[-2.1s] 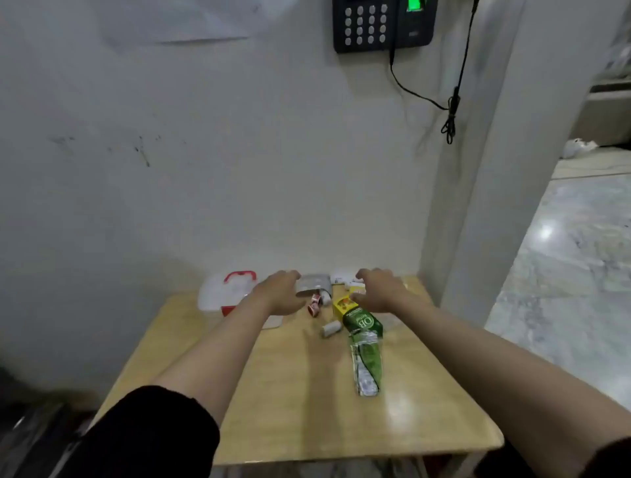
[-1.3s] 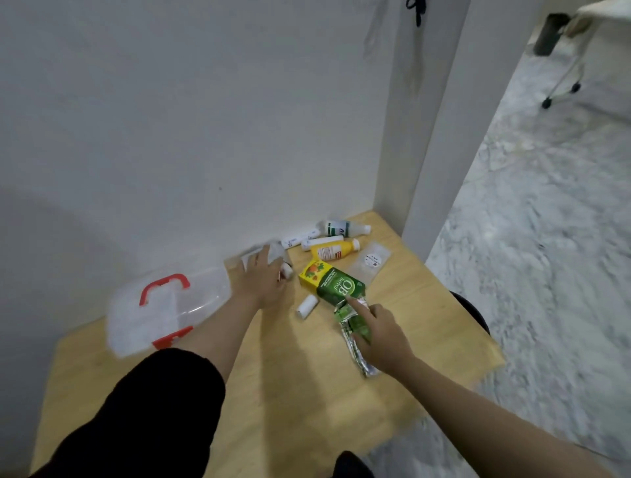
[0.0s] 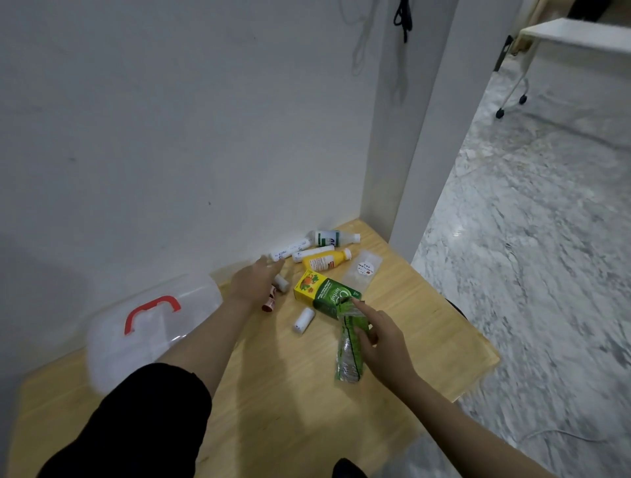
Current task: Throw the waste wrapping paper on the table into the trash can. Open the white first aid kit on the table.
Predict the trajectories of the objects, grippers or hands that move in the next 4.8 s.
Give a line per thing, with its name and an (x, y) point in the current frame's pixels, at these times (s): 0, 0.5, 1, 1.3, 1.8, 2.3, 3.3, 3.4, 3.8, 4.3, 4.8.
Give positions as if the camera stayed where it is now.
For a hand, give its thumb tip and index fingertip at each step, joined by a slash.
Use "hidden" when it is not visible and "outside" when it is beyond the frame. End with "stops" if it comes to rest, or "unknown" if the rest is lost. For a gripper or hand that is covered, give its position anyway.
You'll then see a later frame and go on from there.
silver-white foil wrapper: (284, 250) (310, 229) (441, 236) (466, 270) hidden hidden hidden hidden hidden hidden hidden
green foil wrapper: (351, 345) (380, 272) (497, 251) (510, 277) (504, 295) (498, 314) hidden hidden hidden hidden hidden
white first aid kit with red handle: (153, 332) (153, 332) (153, 332) (153, 332) (153, 332) (153, 332) (153, 332) (153, 332) (177, 329) stops
left hand: (271, 277)/(282, 255) (290, 224)/(305, 204) (439, 240)/(439, 223) (465, 274)/(459, 257) (471, 298)/(450, 287) (461, 270)/(443, 257) (191, 382)/(170, 357) (172, 382)/(150, 354) (166, 383)/(141, 353) (158, 383)/(137, 354) (155, 357)/(96, 343)
right hand: (359, 330)/(354, 297) (383, 266)/(389, 242) (490, 244)/(490, 230) (505, 271)/(501, 259) (493, 295)/(490, 283) (473, 274)/(468, 260) (233, 342)/(216, 319) (211, 342)/(193, 322) (205, 341)/(184, 326) (205, 341)/(183, 325) (202, 346)/(192, 339)

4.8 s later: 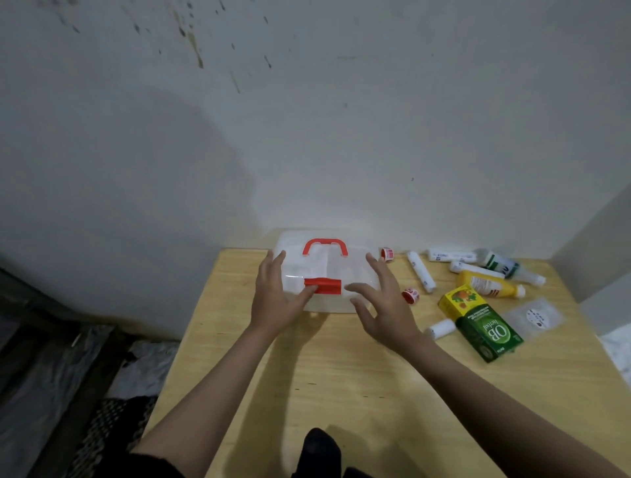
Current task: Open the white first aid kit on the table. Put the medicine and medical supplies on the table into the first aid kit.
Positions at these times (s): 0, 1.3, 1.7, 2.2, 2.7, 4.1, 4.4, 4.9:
green and yellow medicine box: (480, 323) (480, 323) (480, 323) (480, 323) (480, 323) (382, 264) (351, 268) (341, 272)
left hand: (316, 283)/(283, 249) (322, 304)/(258, 252) (323, 307)/(262, 255) (317, 296)/(277, 260) (315, 298)/(280, 263) stops
right hand: (352, 296)/(347, 286) (356, 241)/(360, 214) (371, 211)/(374, 198) (382, 194)/(376, 182) (387, 208)/(390, 183) (391, 282)/(393, 261) (355, 281)/(353, 264) (341, 288)/(345, 272)

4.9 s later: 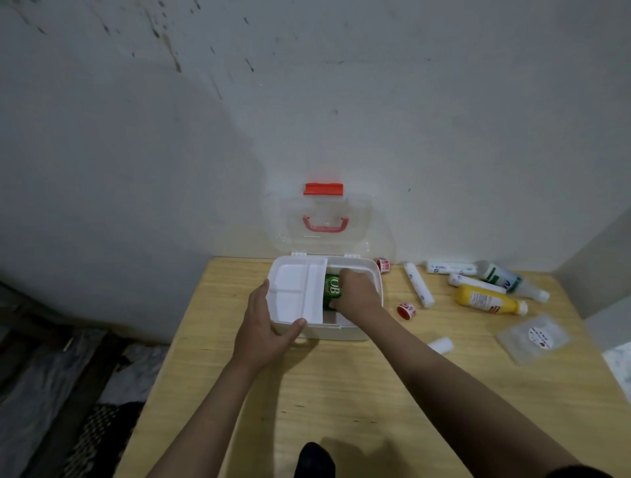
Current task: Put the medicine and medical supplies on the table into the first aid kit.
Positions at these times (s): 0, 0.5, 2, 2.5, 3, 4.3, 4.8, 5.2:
clear packet with round label: (533, 337) (533, 337) (380, 275) (340, 279) (332, 281) stops
yellow bottle with white cap: (490, 301) (490, 301) (490, 301) (490, 301) (490, 301) (491, 299) (474, 297) (416, 281)
right hand: (334, 303)/(338, 286) (347, 289)/(344, 267) (390, 301)/(391, 284) (357, 297)/(347, 279) (335, 295)/(338, 280) (464, 310)/(469, 285) (476, 313)/(483, 287) (405, 285)/(429, 272)

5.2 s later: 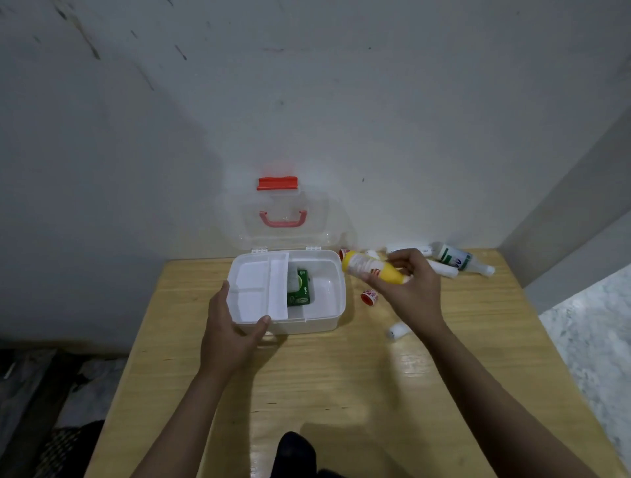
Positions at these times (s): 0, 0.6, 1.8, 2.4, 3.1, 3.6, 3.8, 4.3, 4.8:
yellow bottle with white cap: (375, 269) (320, 295) stops
long white gauze roll: (380, 269) (380, 269) (380, 269) (363, 271) (373, 255) (332, 260) (324, 265) (325, 259) (317, 262)
long white gauze roll: (439, 268) (439, 268) (399, 268) (374, 267) (382, 252) (340, 255) (329, 258) (327, 251) (325, 259)
right hand: (365, 274)/(387, 259) (317, 303)/(316, 270) (406, 275)/(407, 270) (373, 279)/(377, 272) (382, 272)/(385, 257) (345, 257)/(342, 251) (334, 261)/(330, 254) (324, 265)/(320, 242) (325, 257)/(340, 256)

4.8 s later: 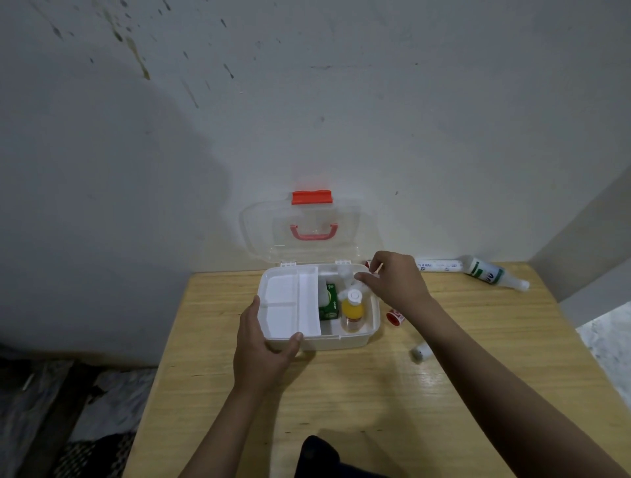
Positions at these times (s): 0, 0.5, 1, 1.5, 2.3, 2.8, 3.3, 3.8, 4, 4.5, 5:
long white gauze roll: (358, 274) (351, 282) stops
red and white tape roll: (395, 317) (395, 317) (395, 317) (391, 296) (387, 274) (379, 259) (324, 273) (279, 285) (285, 283) stops
red and white tape roll: (372, 267) (372, 267) (372, 267) (372, 267) (376, 267) (359, 247) (276, 286) (268, 293) stops
right hand: (357, 273)/(371, 271) (361, 284)/(353, 274) (386, 273)/(378, 261) (384, 297)/(385, 292) (373, 273)/(378, 274) (359, 260)/(361, 250) (281, 291)/(285, 290) (277, 290)/(279, 280) (277, 290)/(281, 282) (280, 283)/(283, 284) (270, 289)/(271, 278)

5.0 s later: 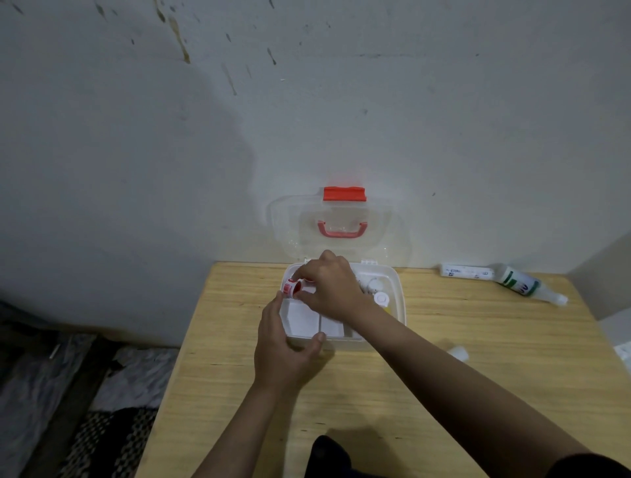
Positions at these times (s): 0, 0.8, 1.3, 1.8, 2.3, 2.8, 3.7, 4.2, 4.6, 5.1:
white bottle with green label: (530, 286) (530, 286) (530, 286) (530, 286) (530, 286) (530, 286) (530, 286) (530, 286) (530, 286) (514, 284)
long white gauze roll with blue print: (467, 272) (467, 272) (467, 272) (467, 272) (467, 272) (468, 272) (374, 262) (331, 297) stops
short white bandage roll: (457, 355) (457, 355) (456, 361) (403, 302) (301, 317) stops
red and white tape roll: (293, 288) (306, 290) stops
right hand: (294, 285)/(295, 274) (317, 272)/(314, 266) (437, 362)/(450, 337) (387, 309)/(401, 285) (293, 312)/(294, 301) (445, 271)/(443, 262) (383, 274)/(377, 263) (351, 301)/(334, 289) (497, 294)/(507, 284) (520, 300)/(522, 281)

